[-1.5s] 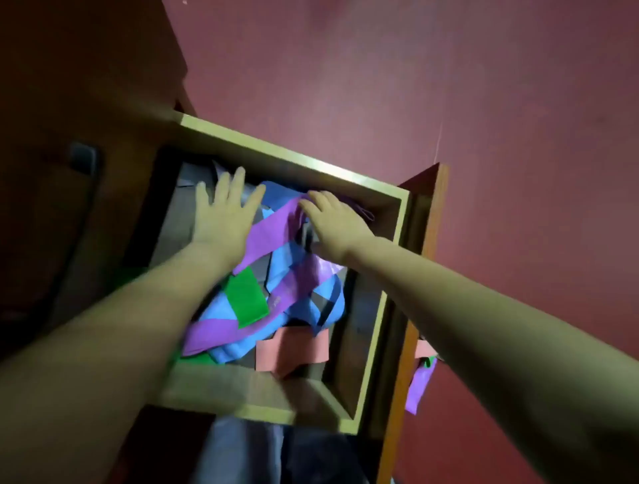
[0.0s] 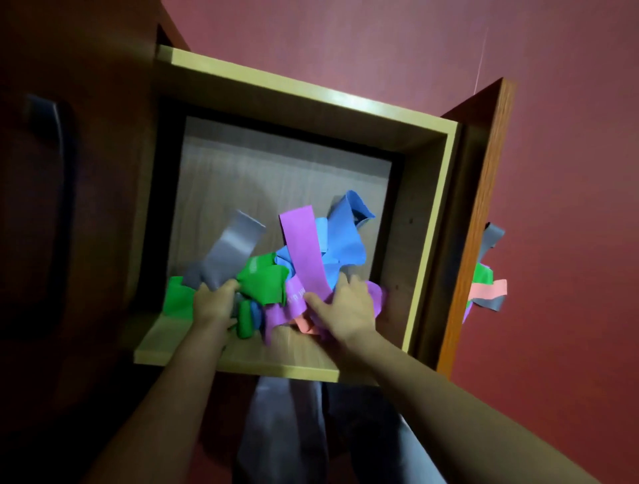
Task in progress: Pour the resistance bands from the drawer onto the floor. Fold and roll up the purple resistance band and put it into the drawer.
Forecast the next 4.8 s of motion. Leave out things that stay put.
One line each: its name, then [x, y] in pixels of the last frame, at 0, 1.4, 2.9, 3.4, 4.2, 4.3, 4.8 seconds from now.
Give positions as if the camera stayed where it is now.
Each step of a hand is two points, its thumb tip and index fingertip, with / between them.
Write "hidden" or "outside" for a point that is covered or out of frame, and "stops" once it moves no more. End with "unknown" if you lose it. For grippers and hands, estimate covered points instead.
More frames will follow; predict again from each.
bunch of multicolored resistance bands: [285, 274] [455, 299] [515, 300] stops
purple resistance band: hidden hidden [586, 392] [432, 321] [423, 272] [425, 273] [435, 275]
purple resistance band: hidden hidden [622, 349] [468, 291] [431, 259] [433, 263] [440, 275]
left hand: [238, 283]/[231, 280] [583, 321]/[510, 294] [586, 353]/[613, 356] [442, 292]/[443, 296] [429, 256]/[427, 257] [427, 259]/[430, 260] [440, 258]/[446, 261]
right hand: [307, 293]/[334, 284] [583, 378]/[609, 398] [638, 396]/[637, 389] [481, 317]/[477, 311] [430, 257]/[436, 256] [431, 259]/[444, 253] [446, 262]/[443, 256]

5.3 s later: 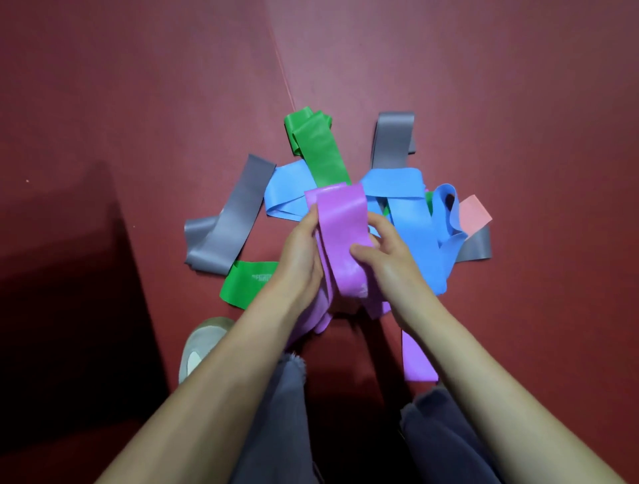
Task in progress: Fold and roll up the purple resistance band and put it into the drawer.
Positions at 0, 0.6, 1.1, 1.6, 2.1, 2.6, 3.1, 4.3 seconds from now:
purple resistance band: [319, 284] [318, 289] [319, 275] [346, 283] [360, 291] [358, 279] [359, 277] [349, 281]
purple resistance band: [344, 239] [348, 219] [344, 214] [352, 258] [380, 256] [373, 256] [365, 253] [352, 262]
purple resistance band: [417, 357] [417, 357] [417, 357] [417, 357] [418, 336] [428, 297] [481, 246] [387, 235]
left hand: [323, 203]/[354, 211] [348, 181]/[365, 179] [353, 168]/[371, 159] [358, 224]/[369, 209] [380, 227]/[392, 197] [366, 190]/[388, 193] [374, 205]/[380, 201] [384, 190]/[395, 193]
right hand: [349, 251]/[343, 218] [335, 244]/[338, 232] [316, 279]/[315, 273] [357, 312]/[369, 284] [419, 288]/[430, 282] [421, 274]/[428, 274] [477, 220]/[493, 225] [406, 186]/[413, 181]

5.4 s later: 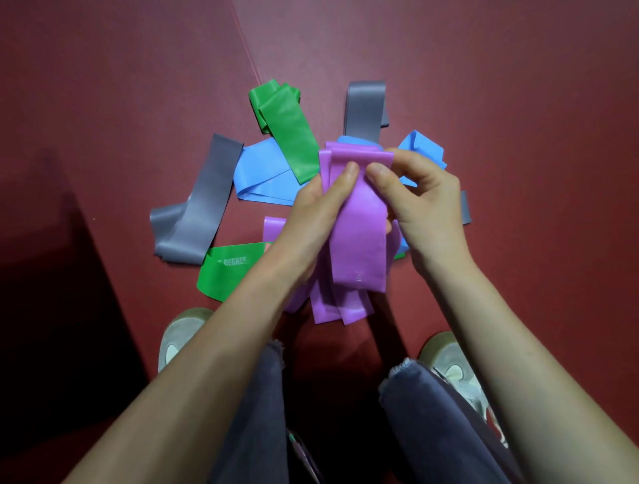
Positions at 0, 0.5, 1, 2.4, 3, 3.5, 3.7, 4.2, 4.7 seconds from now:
purple resistance band: [323, 264] [323, 268] [309, 237] [297, 239] [258, 290] [242, 306] [243, 302] [302, 272] [310, 275]
purple resistance band: [327, 250] [331, 253] [320, 216] [300, 236] [258, 290] [242, 306] [243, 302] [302, 272] [310, 275]
purple resistance band: [359, 225] [351, 198] [331, 200] [301, 233] [257, 286] [238, 303] [240, 297] [300, 267] [309, 272]
purple resistance band: [298, 297] [298, 297] [298, 297] [298, 297] [287, 302] [276, 310] [281, 307] [318, 240] [351, 272]
left hand: [360, 165]/[376, 168] [341, 141]/[370, 143] [317, 103]/[352, 110] [282, 138]/[317, 147] [247, 239]/[271, 249] [231, 259]/[256, 270] [233, 251]/[258, 260] [283, 219]/[314, 219] [313, 235]/[335, 235]
right hand: [367, 164]/[367, 157] [356, 206]/[341, 205] [323, 236]/[329, 261] [305, 290]/[296, 250] [294, 288]/[274, 271] [289, 285]/[293, 293] [279, 285]/[288, 280] [318, 191]/[321, 212] [356, 256]/[356, 261]

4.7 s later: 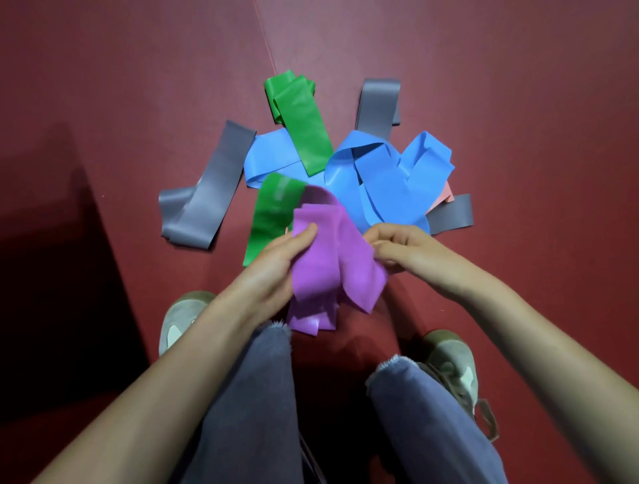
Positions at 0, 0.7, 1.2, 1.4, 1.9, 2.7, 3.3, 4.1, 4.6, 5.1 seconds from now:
purple resistance band: [316, 264] [317, 261] [318, 273] [319, 277] [323, 251] hidden hidden hidden hidden hidden
purple resistance band: [316, 264] [317, 261] [318, 273] [319, 277] [323, 251] hidden hidden hidden hidden hidden
purple resistance band: [316, 261] [317, 256] [318, 273] [319, 277] [323, 251] hidden hidden hidden hidden hidden
purple resistance band: [359, 261] [372, 212] [337, 235] [335, 238] [328, 243] hidden hidden hidden hidden hidden
left hand: [321, 226]/[342, 227] [322, 218]/[342, 212] [332, 206]/[338, 212] [302, 185]/[339, 208] [324, 192]/[346, 196] unknown
right hand: [362, 249]/[362, 254] [375, 196]/[367, 183] [350, 236]/[342, 206] [347, 234]/[342, 188] [334, 229]/[342, 175] unknown

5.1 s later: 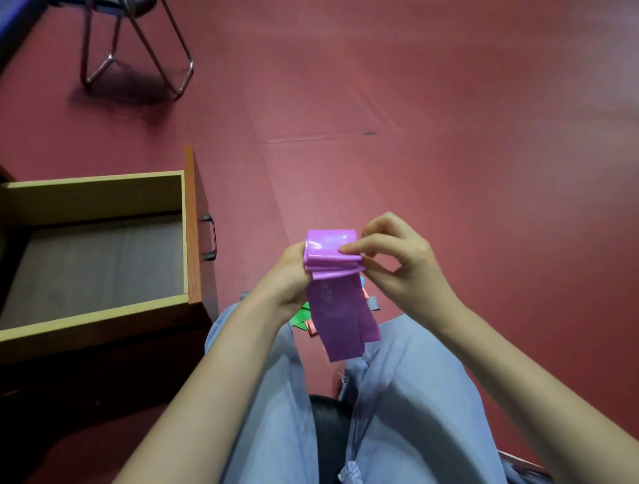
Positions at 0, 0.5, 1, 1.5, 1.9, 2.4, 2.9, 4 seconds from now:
purple resistance band: [335, 279] [338, 286] [338, 287] [338, 290] [345, 277] [332, 322] [326, 324] [331, 304]
purple resistance band: [335, 279] [338, 286] [338, 287] [338, 290] [345, 277] [332, 322] [326, 324] [331, 304]
purple resistance band: [335, 279] [338, 286] [338, 287] [338, 290] [345, 277] [332, 322] [326, 324] [331, 304]
purple resistance band: [335, 279] [338, 286] [338, 287] [338, 290] [345, 277] [332, 322] [326, 324] [331, 304]
left hand: [347, 258]/[355, 245] [352, 275]/[350, 243] [355, 275]/[354, 235] [341, 248]/[345, 219] [328, 265]/[349, 271] [334, 279]/[351, 277] [329, 278]/[344, 272] [333, 257]/[328, 246]
right hand: [354, 250]/[340, 243] [364, 271]/[339, 261] [349, 275]/[344, 255] [346, 270]/[347, 257] [357, 245]/[363, 232] [348, 276]/[352, 267] [356, 296]/[331, 267] [335, 280]/[324, 280]

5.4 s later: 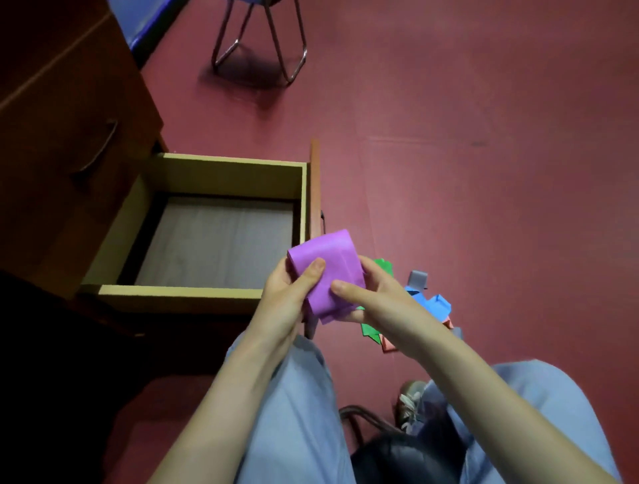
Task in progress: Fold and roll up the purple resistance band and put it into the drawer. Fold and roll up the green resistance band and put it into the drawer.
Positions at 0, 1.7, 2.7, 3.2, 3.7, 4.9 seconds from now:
purple resistance band: [329, 273] [132, 271] hidden hidden hidden hidden
purple resistance band: [329, 273] [132, 271] hidden hidden hidden hidden
purple resistance band: [329, 273] [132, 271] hidden hidden hidden hidden
purple resistance band: [329, 273] [132, 271] hidden hidden hidden hidden
green resistance band: [370, 331] [370, 331] [370, 331] [370, 331] [364, 312] [378, 309]
left hand: [324, 260]/[327, 249] [138, 276]/[134, 277] [382, 258]/[393, 250] [379, 311]/[367, 311] [362, 300]/[359, 300] [379, 292]/[388, 292]
right hand: [326, 285]/[325, 263] [157, 267]/[172, 258] [433, 277]/[420, 270] [418, 316]/[411, 308] [375, 306]/[379, 299] [390, 294]/[385, 299]

